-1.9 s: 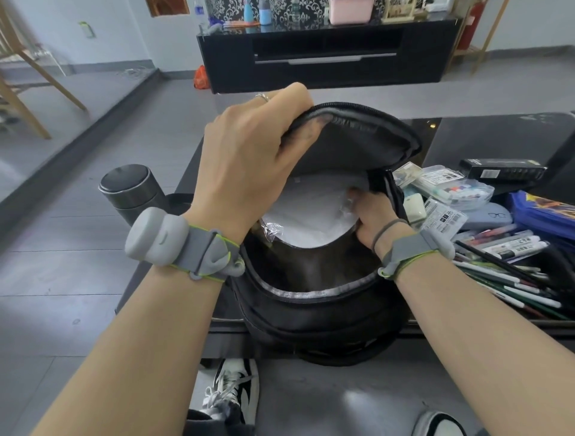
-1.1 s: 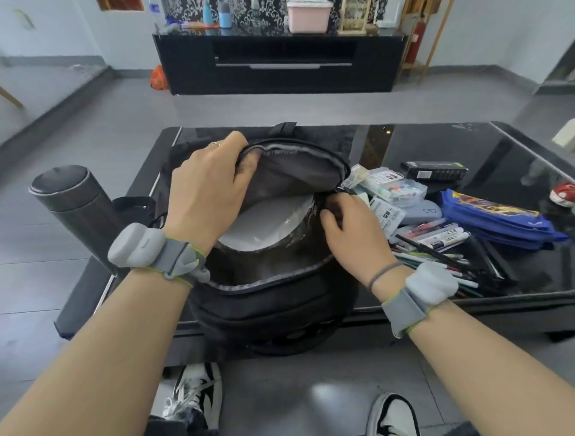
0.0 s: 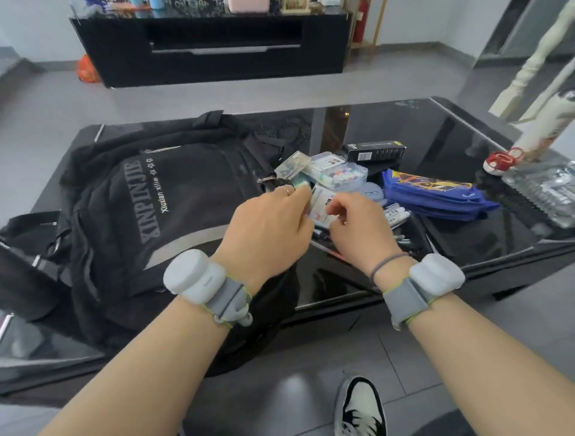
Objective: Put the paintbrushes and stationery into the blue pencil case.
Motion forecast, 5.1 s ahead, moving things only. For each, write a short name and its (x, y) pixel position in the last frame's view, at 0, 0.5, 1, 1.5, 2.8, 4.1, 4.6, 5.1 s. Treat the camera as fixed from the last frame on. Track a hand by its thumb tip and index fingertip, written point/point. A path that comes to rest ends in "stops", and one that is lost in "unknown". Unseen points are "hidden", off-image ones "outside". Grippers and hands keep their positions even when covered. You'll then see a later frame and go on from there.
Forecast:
blue pencil case: (434, 195) (434, 195) (425, 189) (416, 160) (326, 231) (326, 235) (327, 229) (304, 197)
bunch of colored paintbrushes and pens: (383, 255) (383, 255) (383, 255) (383, 255) (363, 251) (353, 252) (353, 225) (353, 195)
left hand: (304, 209)/(300, 207) (371, 247)/(370, 224) (377, 239)/(381, 208) (385, 214)/(367, 181) (314, 212)/(316, 206) (313, 215)/(310, 209) (317, 209)/(315, 204) (299, 184)/(309, 182)
right hand: (341, 220)/(328, 214) (429, 217)/(437, 198) (422, 202)/(417, 188) (444, 141)/(441, 141) (380, 245)/(369, 217) (362, 256)/(359, 244) (353, 235)/(349, 229) (360, 205)/(359, 197)

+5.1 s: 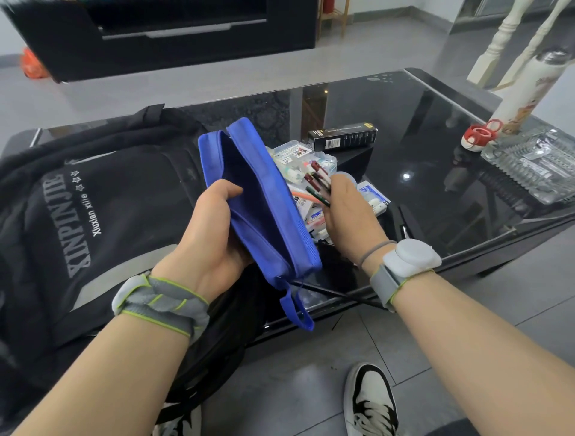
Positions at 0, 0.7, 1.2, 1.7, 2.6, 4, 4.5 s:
blue pencil case: (258, 205) (293, 226) (293, 241) (294, 227) (284, 221) (278, 238) (270, 227)
bunch of colored paintbrushes and pens: (323, 191) (397, 125) (311, 177) (284, 209) (277, 219) (265, 233) (259, 225)
bunch of black paintbrushes: (341, 295) (341, 295) hidden hidden hidden hidden (358, 238)
left hand: (250, 190)/(263, 187) (287, 196)/(288, 197) (283, 186)/(311, 194) (269, 191)/(286, 192) (257, 195)/(286, 198) (244, 206)/(267, 210) (236, 196)/(257, 200)
right hand: (329, 202)/(328, 194) (385, 78)/(391, 88) (292, 170)/(300, 173) (262, 223)/(281, 195) (311, 185)/(297, 180) (355, 314)/(336, 294) (375, 250)/(367, 255)

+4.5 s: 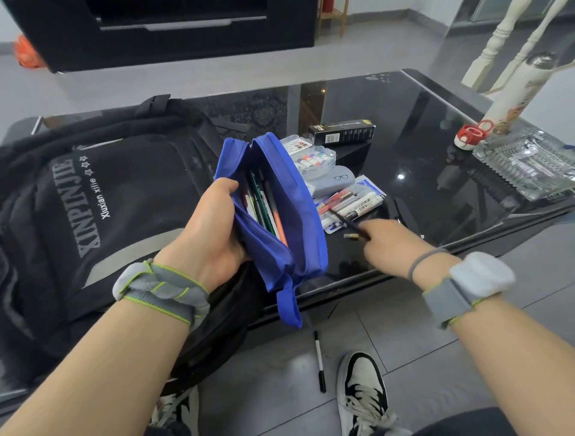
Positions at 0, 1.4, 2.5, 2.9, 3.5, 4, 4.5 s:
blue pencil case: (272, 213) (306, 247) (300, 247) (302, 245) (305, 241) (286, 247) (286, 233)
bunch of colored paintbrushes and pens: (264, 209) (292, 238) (298, 247) (302, 247) (307, 246) (283, 247) hidden
bunch of black paintbrushes: (355, 227) (315, 248) (293, 243) (295, 240) (299, 235) (270, 239) (283, 225)
black and white pen: (320, 361) (320, 361) (320, 361) (322, 361) (325, 361) (358, 248) (302, 203)
left hand: (242, 182)/(260, 188) (282, 219)/(307, 227) (275, 219)/(296, 225) unknown
right hand: (371, 239)/(363, 243) (306, 254)/(318, 256) (325, 354)/(333, 350) (313, 369)/(320, 361) (311, 370)/(312, 375) (358, 257)/(355, 249) (294, 215)/(300, 215)

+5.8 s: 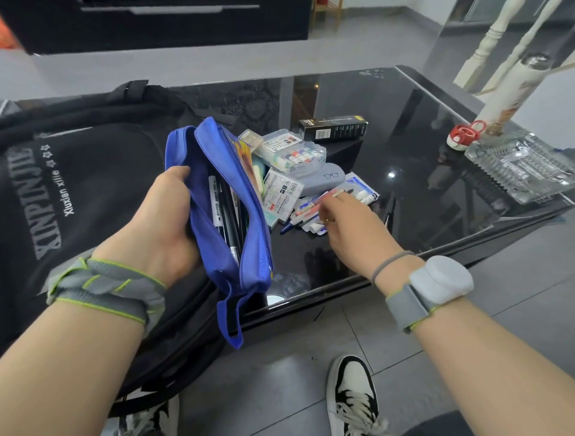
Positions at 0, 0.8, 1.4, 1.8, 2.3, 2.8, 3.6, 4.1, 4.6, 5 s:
blue pencil case: (222, 207) (248, 213) (250, 223) (250, 220) (271, 228) (287, 243) (342, 252) (313, 235) (324, 239) (322, 239)
bunch of black paintbrushes: (228, 214) (243, 211) (240, 212) (240, 209) (254, 212) hidden hidden hidden hidden hidden
black and white pen: (218, 211) (232, 206) (227, 206) (227, 205) (243, 210) hidden hidden hidden hidden hidden
yellow and white pen: (325, 218) (313, 257) hidden hidden hidden hidden hidden hidden hidden hidden
bunch of white markers and pens: (319, 211) (328, 207) (324, 198) (346, 234) (337, 225) (305, 238) (311, 234) (314, 232) (320, 233) (317, 242)
left hand: (200, 165)/(231, 172) (219, 165)/(253, 175) (227, 174)/(259, 188) (221, 167)/(251, 177) (234, 180)/(268, 193) (268, 195)/(297, 211) (313, 213)/(338, 219) (278, 201)/(309, 208) (317, 256)/(324, 217) (288, 229)/(294, 236)
right hand: (335, 222)/(324, 218) (319, 218)/(345, 203) (310, 204)/(340, 194) (339, 224)/(363, 199) (318, 196)/(333, 181) (287, 224)/(292, 197) (311, 220)/(313, 211) (326, 213)/(324, 191) (341, 219)/(349, 203) (337, 231)/(345, 220)

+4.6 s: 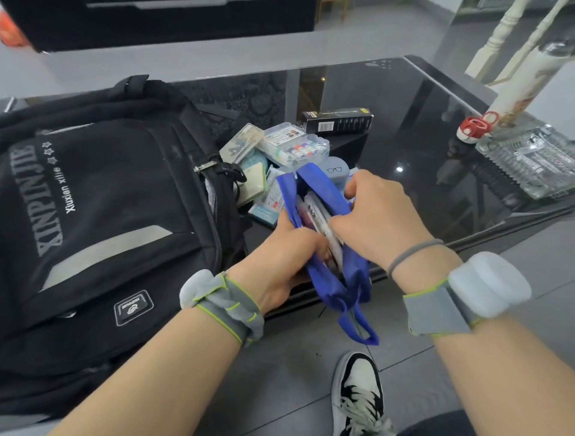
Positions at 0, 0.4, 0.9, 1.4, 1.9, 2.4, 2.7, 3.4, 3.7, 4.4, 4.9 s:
blue pencil case: (325, 236) (323, 236) (326, 239) (325, 239) (325, 240) (319, 243) (312, 246) (296, 246) (293, 244) (300, 244) (281, 251)
bunch of white markers and pens: (322, 229) (319, 238) (324, 242) (322, 242) (321, 244) (320, 273) (321, 267) (296, 239) (295, 241) (295, 246) (278, 237)
small teal eraser: (264, 215) (264, 215) (264, 215) (279, 217) (295, 225) (321, 238) (320, 237) (305, 241) (305, 241) (312, 243) (288, 257)
blue and white ruler set packet: (356, 188) (356, 188) (356, 188) (356, 188) (356, 188) (356, 188) (356, 188) (356, 188) (356, 188) (353, 190) (346, 216)
left hand: (318, 253)/(326, 213) (288, 225)/(295, 233) (246, 242)/(244, 228) (273, 218)/(268, 217) (272, 231)/(267, 236) (330, 241)/(343, 243) (321, 242)/(326, 201) (292, 224)/(273, 232) (291, 221)/(275, 229) (259, 223)/(271, 194) (282, 224)/(259, 211)
right hand: (343, 215)/(351, 198) (339, 227)/(348, 216) (349, 230)/(355, 222) (344, 228)/(350, 217) (344, 231)/(348, 220) (332, 231)/(340, 223) (331, 234)/(332, 222) (323, 243)/(317, 231) (323, 245)/(316, 227) (326, 229)/(323, 211) (305, 251)/(315, 209)

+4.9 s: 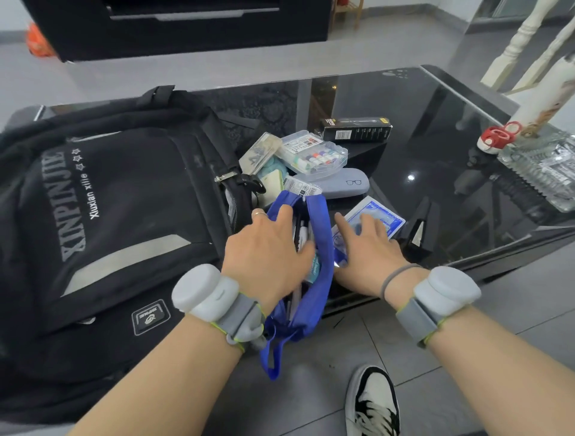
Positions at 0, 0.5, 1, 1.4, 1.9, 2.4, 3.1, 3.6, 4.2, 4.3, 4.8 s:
blue pencil case: (304, 261) (311, 266) (322, 266) (311, 267) (301, 262) (312, 264) (315, 264) (319, 266) (318, 260) (319, 261) (323, 262)
bunch of white markers and pens: (301, 247) (312, 243) (320, 239) (309, 235) (310, 235) (311, 235) hidden hidden (319, 230) (322, 231) hidden
small teal eraser: (313, 268) (319, 266) (324, 264) (316, 255) (314, 254) (313, 253) hidden hidden (321, 250) (323, 250) hidden
blue and white ruler set packet: (367, 227) (368, 257) (368, 253) (348, 258) (361, 276) (360, 275) (355, 256) (356, 264) (348, 251) (348, 254) (339, 254)
left hand: (306, 234)/(283, 221) (324, 275)/(293, 215) (333, 278)/(299, 230) (322, 257)/(292, 228) (305, 252)/(287, 221) (323, 261)/(290, 223) (322, 264)/(301, 227) (326, 264)/(300, 227) (316, 262)/(304, 217) (315, 262)/(307, 215) (315, 284)/(320, 231)
right hand: (327, 261)/(336, 219) (339, 265)/(343, 258) (377, 231)/(400, 192) (348, 246)/(350, 241) (351, 250)/(370, 254) (351, 250)/(369, 248) (350, 228)/(365, 230) (336, 228)/(351, 228) (347, 227)/(359, 230) (343, 224)/(356, 229) (344, 227)/(352, 231)

